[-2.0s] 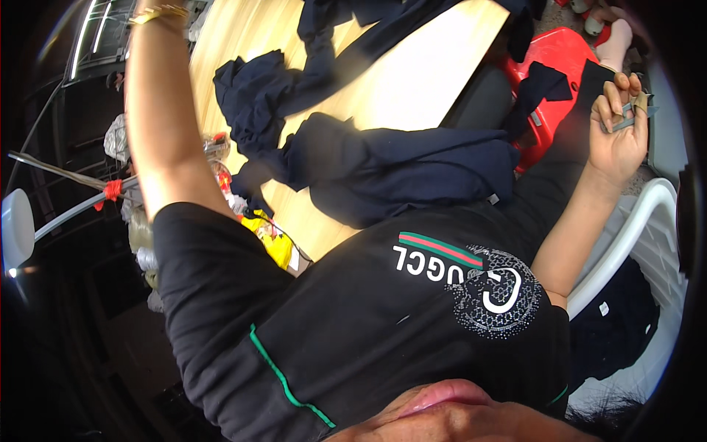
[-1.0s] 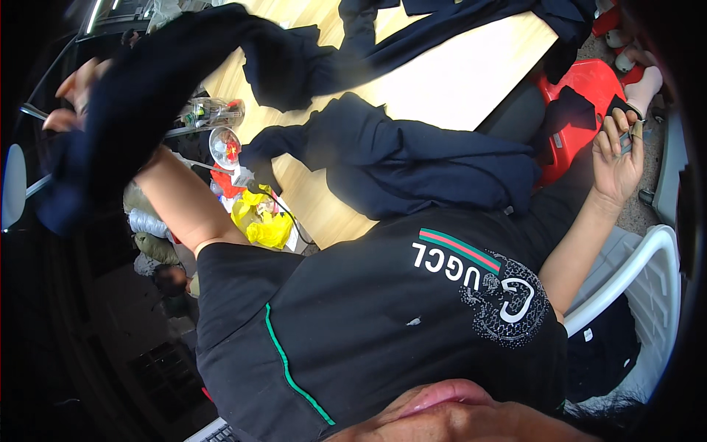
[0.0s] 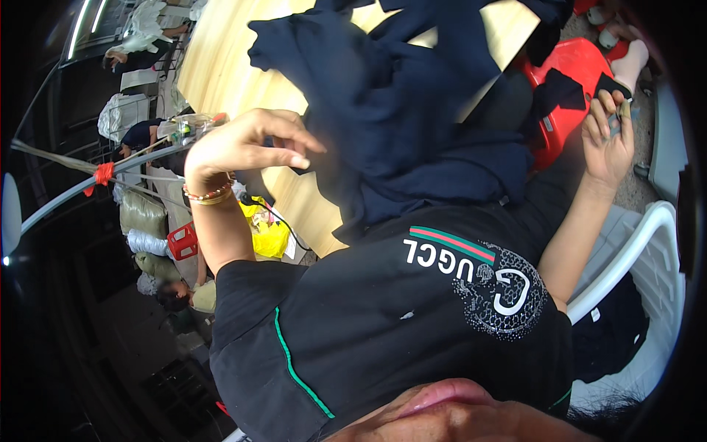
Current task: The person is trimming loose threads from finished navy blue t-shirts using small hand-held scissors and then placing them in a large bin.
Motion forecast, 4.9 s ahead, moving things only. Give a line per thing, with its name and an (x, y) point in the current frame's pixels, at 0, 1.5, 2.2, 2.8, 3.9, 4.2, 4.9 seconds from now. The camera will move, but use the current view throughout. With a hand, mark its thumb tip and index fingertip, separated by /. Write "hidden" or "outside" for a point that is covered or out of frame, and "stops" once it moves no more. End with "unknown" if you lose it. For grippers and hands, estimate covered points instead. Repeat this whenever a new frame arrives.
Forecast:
small thread snips: (615, 119) (527, 114) (606, 143) (581, 109) (512, 103) (544, 109) (495, 120)
navy blue shirt: (370, 94) (404, 123) (426, 118) (390, 108) (369, 105) (369, 103) (365, 107)
left hand: (299, 161)/(314, 146) (358, 138)/(341, 129) (382, 100)/(389, 93) (470, 92)/(479, 85) (472, 101)/(484, 93) (471, 117)/(483, 110) (452, 103)/(463, 108)
right hand: (628, 112)/(618, 97) (497, 130)/(497, 115) (574, 152)/(575, 143) (569, 112)/(568, 98) (494, 110)/(499, 80) (515, 106)/(526, 113) (486, 129)/(481, 94)

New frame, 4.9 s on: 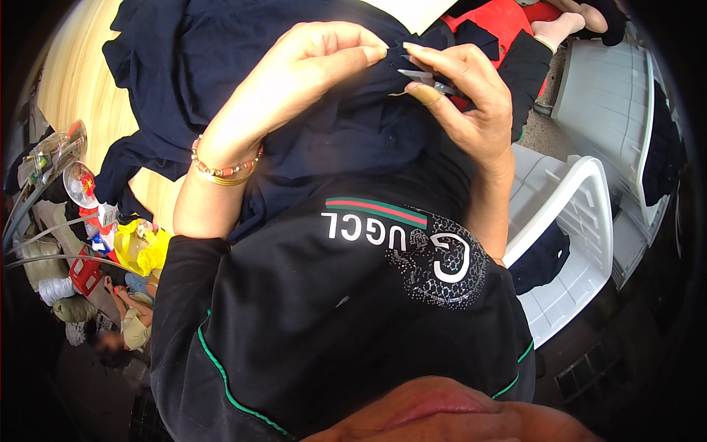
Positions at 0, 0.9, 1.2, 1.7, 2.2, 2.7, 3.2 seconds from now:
small thread snips: (431, 81) (444, 78) (475, 59) (370, 104) (339, 100) (460, 54) (455, 56)
navy blue shirt: (249, 72) (238, 71) (262, 60) (260, 65) (266, 52) (279, 58) (286, 55)
left hand: (374, 57)/(384, 63) (379, 76)/(390, 70) (312, 114)/(322, 91) (299, 111)/(310, 94) (306, 119)/(312, 105) (334, 156)/(333, 116) (261, 102)/(292, 78)
right hand: (414, 89)/(417, 49) (400, 91)/(406, 64) (430, 60)/(438, 58) (361, 114)/(355, 76) (349, 114)/(343, 90) (426, 54)/(444, 25) (432, 58)/(437, 48)

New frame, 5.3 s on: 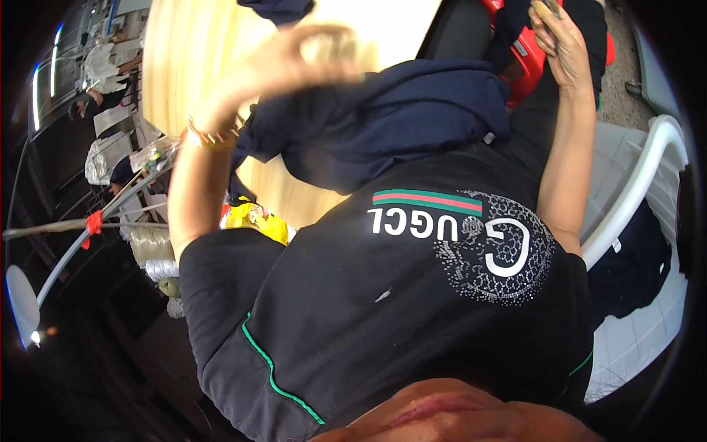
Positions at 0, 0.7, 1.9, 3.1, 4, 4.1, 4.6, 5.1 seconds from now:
small thread snips: (551, 9) (547, 35) (529, 8) (402, 46) (427, 67) (430, 66) (406, 51) (400, 58)
navy blue shirt: (392, 119) (309, 69) (260, 40) (302, 36) (284, 74) (286, 72) (275, 74) (290, 33)
left hand: (335, 65)/(339, 26) (142, 71)/(149, 58) (100, 96)/(97, 94) (295, 59)/(285, 48) (368, 67)/(364, 45) (379, 68)/(376, 46) (357, 55)/(352, 52) (379, 59)/(372, 55)
right hand: (539, 2)/outside (539, 2)/outside (521, 7)/(508, 0) (388, 63)/(385, 34) (423, 70)/(418, 58) (424, 71)/(421, 59) (400, 62)/(392, 39) (403, 59)/(389, 42)

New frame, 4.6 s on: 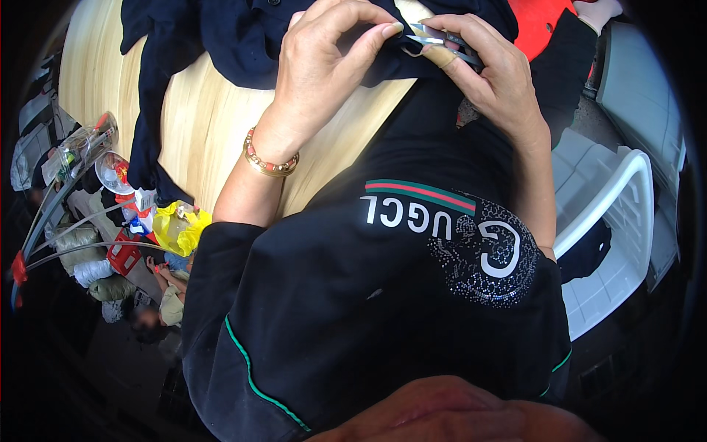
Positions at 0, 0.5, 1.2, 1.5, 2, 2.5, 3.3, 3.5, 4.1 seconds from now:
small thread snips: (442, 41) (432, 45) (423, 40) (435, 24) (411, 24) (354, 22) (348, 26) (345, 28) outside
navy blue shirt: (265, 28) outside outside (331, 18) (343, 30) (330, 34) (312, 40) (309, 40) (331, 13)
left hand: (395, 30)/(397, 25) (408, 39)/(400, 32) (388, 25)/(382, 22) outside (340, 39)/(320, 25) (334, 38)/(315, 30) (338, 34)/(311, 31) (338, 32)/(310, 30) (357, 50)/(357, 21)
right hand: (432, 50)/(429, 22) (434, 47)/(425, 24) (440, 47)/(428, 27) (450, 42)/(434, 9) (417, 42)/(399, 5) (370, 34)/(354, 5) (364, 34)/(347, 9) (362, 35)/(346, 11) (526, 18)/outside

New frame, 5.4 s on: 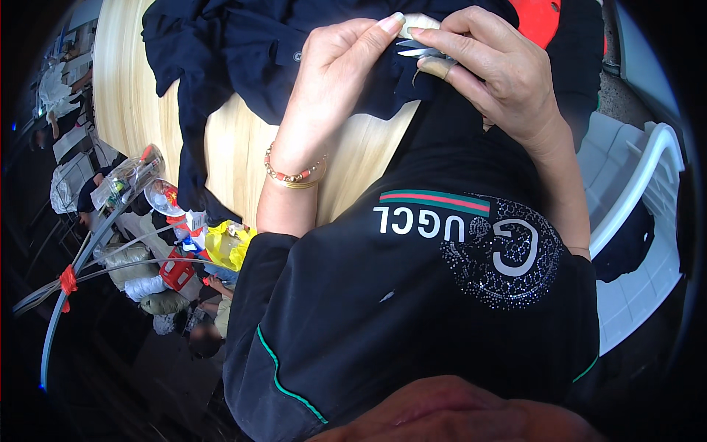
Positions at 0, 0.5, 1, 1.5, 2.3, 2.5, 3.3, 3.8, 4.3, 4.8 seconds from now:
small thread snips: (425, 51) (464, 48) (477, 10) (382, 23) (381, 19) (381, 18) (449, 8) outside (327, 20) outside
navy blue shirt: (287, 50) (284, 57) (361, 64) (331, 74) (344, 76) (346, 74) (360, 66) (341, 67) (318, 79) (255, 10)
left hand: (390, 23)/(404, 35) (391, 34)/(400, 38) (337, 24)/(344, 29) (309, 18)/(338, 35) (317, 5)/(347, 20) (321, 4)/(347, 21) (324, 23)/(333, 29) (279, 22)/(299, 23) (282, 21)/(306, 18) (321, 88)/(319, 71)
right hand: (436, 63)/(428, 24) (425, 68)/(418, 37) (451, 15)/outside (386, 36)/outside (388, 36)/(356, 5) (387, 33)/(358, 5) (415, 26)/(419, 14) (373, 17)/outside (335, 31)/(311, 2) outside

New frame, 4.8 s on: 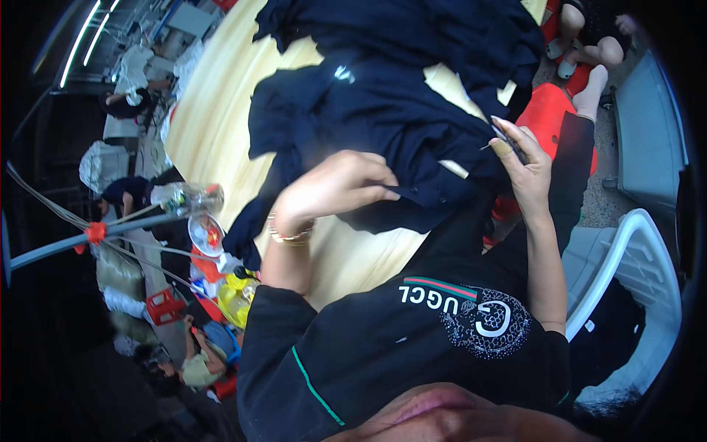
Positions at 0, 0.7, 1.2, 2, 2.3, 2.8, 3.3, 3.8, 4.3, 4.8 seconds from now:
small thread snips: (507, 139) (528, 142) (533, 142) (586, 297) (588, 323) (529, 303) (539, 324) (583, 323) (602, 312) (591, 338)
navy blue shirt: (365, 133) (320, 25) (366, 15) (349, 2) outside stops
navy blue shirt: (605, 337) (605, 337) (605, 337) (605, 337) (605, 337) (605, 337) (605, 337) (605, 337) (616, 356) (577, 296)
left hand: (382, 194)/(383, 183) (130, 12)/(134, 15) (355, 30)/(320, 33) (329, 43)/(326, 41) (510, 99)/(512, 91) (628, 215)/(637, 185) (620, 213)/(629, 181) (611, 225)/(621, 203) (613, 233)/(625, 210) (617, 316)/(607, 300)
right hand: (491, 144)/(495, 119) (520, 142)/(523, 124) (523, 141)/(524, 122) (654, 294)/(653, 286) (588, 310)/(583, 315) (530, 300)/(524, 300) (537, 315)/(531, 322) (582, 313)/(580, 318) (602, 306)/(600, 302) (590, 343)/(595, 330)

